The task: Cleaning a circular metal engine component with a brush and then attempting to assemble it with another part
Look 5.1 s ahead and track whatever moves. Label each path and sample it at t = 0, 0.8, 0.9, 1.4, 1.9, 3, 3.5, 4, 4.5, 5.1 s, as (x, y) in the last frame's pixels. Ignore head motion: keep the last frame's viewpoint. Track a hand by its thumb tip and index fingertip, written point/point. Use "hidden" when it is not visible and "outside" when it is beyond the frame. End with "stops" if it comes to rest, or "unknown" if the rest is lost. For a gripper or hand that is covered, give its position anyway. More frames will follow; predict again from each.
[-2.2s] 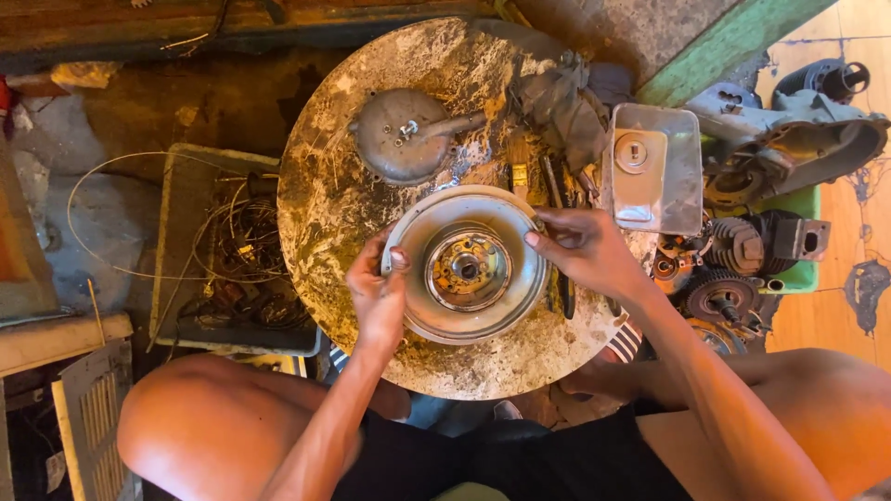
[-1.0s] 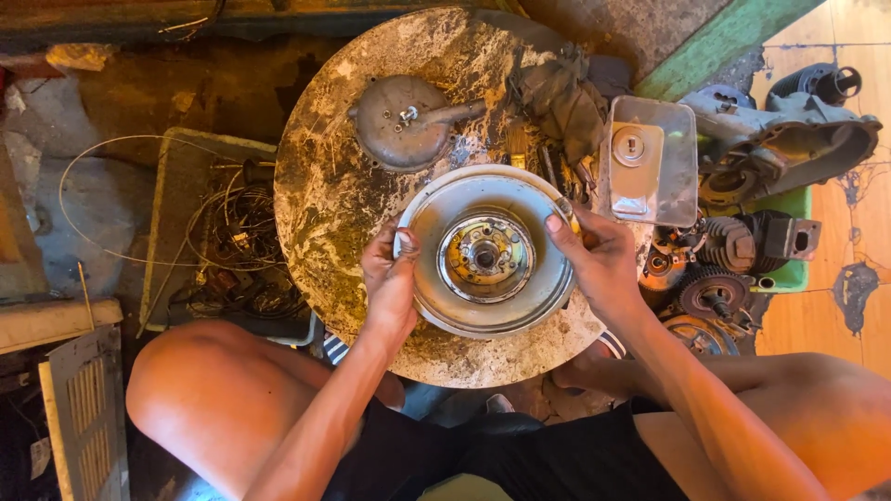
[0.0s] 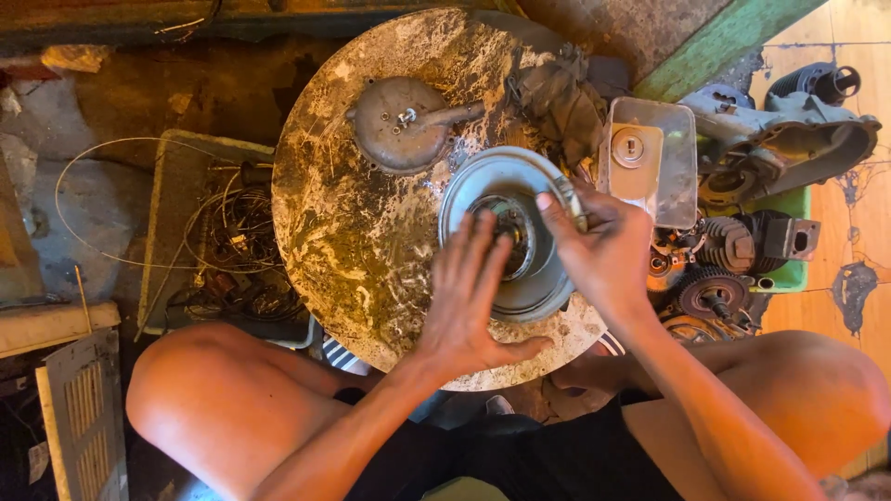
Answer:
round finned metal flywheel with hub: (507, 234) (454, 249) (449, 249) (441, 245) (436, 243) (419, 225) (402, 214) (407, 214) (410, 217) (423, 210)
small silver bolt: (406, 117) (406, 117) (406, 117) (406, 117) (407, 119) (514, 187) (452, 242) (429, 236) (434, 234) (444, 239)
left hand: (551, 343)/(512, 232) (500, 299)/(463, 243) (477, 301)/(449, 244) (441, 306)/(427, 250) (441, 302)/(425, 256) (418, 284)/(394, 236) (380, 263)/(366, 212) (380, 266)/(369, 210) (392, 266)/(380, 217) (408, 270)/(405, 218)
right hand: (541, 199)/(553, 192) (454, 218)/(469, 208) (442, 227)/(458, 205) (467, 144)/(461, 136) (416, 122)/(403, 119) (513, 191)/(510, 176) (460, 248)/(456, 233) (439, 241)/(432, 226) (440, 240)/(437, 221) (445, 248)/(447, 235)

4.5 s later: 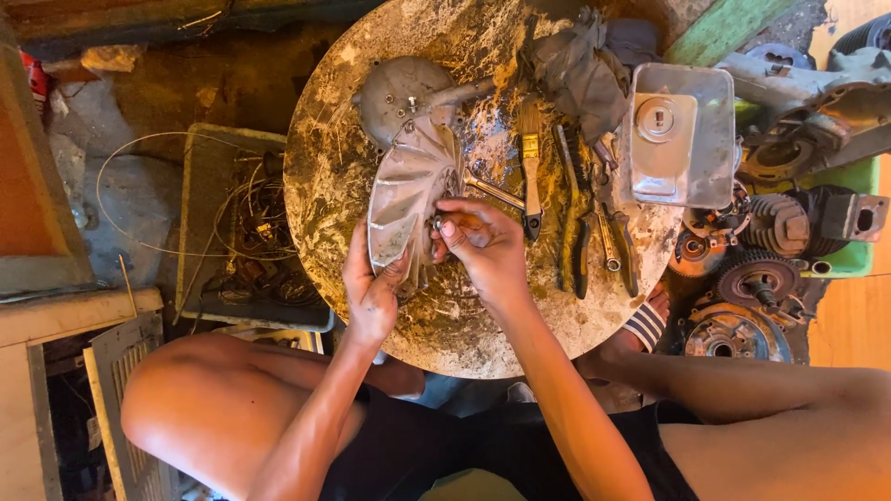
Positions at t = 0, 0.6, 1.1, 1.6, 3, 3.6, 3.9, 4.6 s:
round finned metal flywheel with hub: (414, 205) (425, 197) (430, 200) (436, 208) (442, 204) (441, 204) (437, 205) (432, 215)
left hand: (397, 254)/(382, 205) (411, 258)/(406, 205) (416, 258)/(411, 209) (424, 263)/(421, 201) (442, 260)/(424, 208) (443, 259)/(429, 216) (451, 252)/(421, 207) (436, 287)/(431, 198)
right hand: (443, 227)/(441, 208) (450, 235)/(453, 222) (457, 227)/(457, 231) (480, 222)/(468, 228) (476, 220)/(466, 233) (472, 215)/(462, 225) (482, 208)/(467, 213) (417, 243)/(450, 156)

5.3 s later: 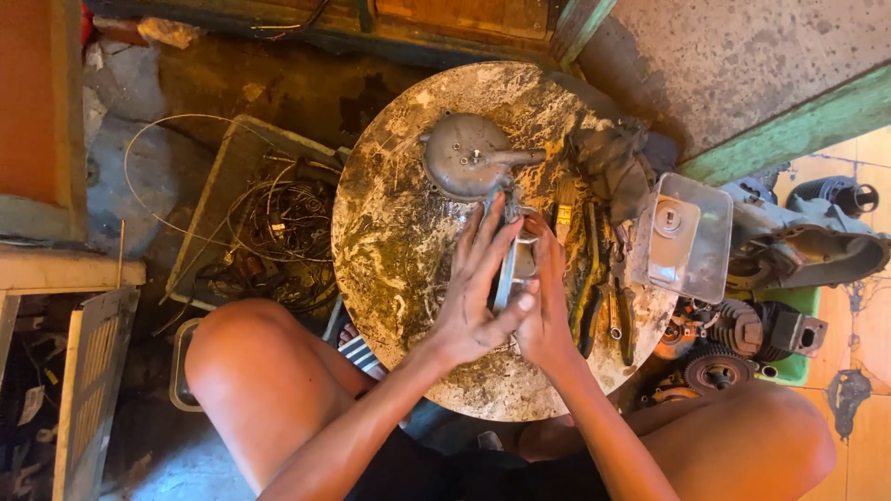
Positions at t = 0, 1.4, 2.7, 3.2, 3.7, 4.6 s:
round finned metal flywheel with hub: (508, 257) (511, 268) (536, 257) (555, 257) (551, 271) (517, 289)
small metal nut: hidden hidden (515, 271) (550, 274) (550, 288) hidden
left hand: (532, 300)/(520, 218) (458, 181)/(454, 182) (512, 276)/(513, 263) (545, 278)/(550, 268) (542, 292)/(550, 285) (527, 303)/(538, 305)
right hand: (528, 290)/(543, 222) (500, 302)/(536, 229) (561, 299)/(576, 234) (588, 297)/(607, 260) (588, 311)/(595, 289) (562, 331)/(568, 294)

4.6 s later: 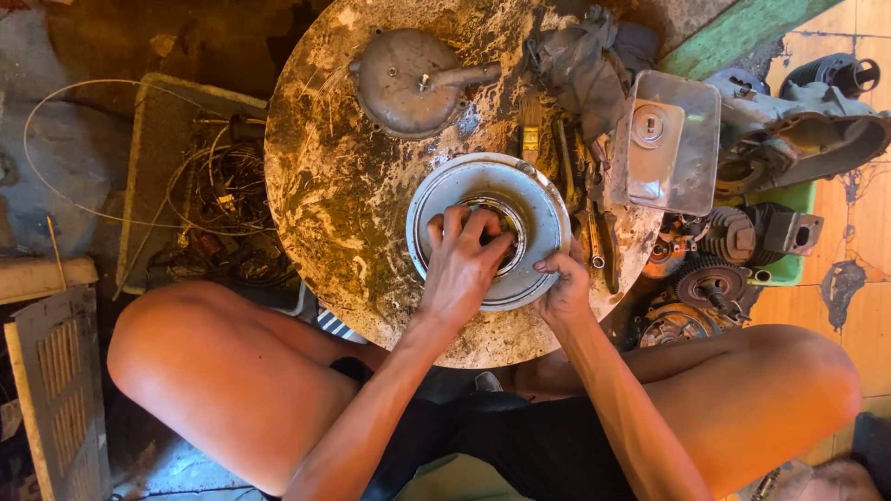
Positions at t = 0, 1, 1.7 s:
right hand: (539, 270)/(543, 229) (545, 270)/(546, 242) (538, 278)/(532, 246)

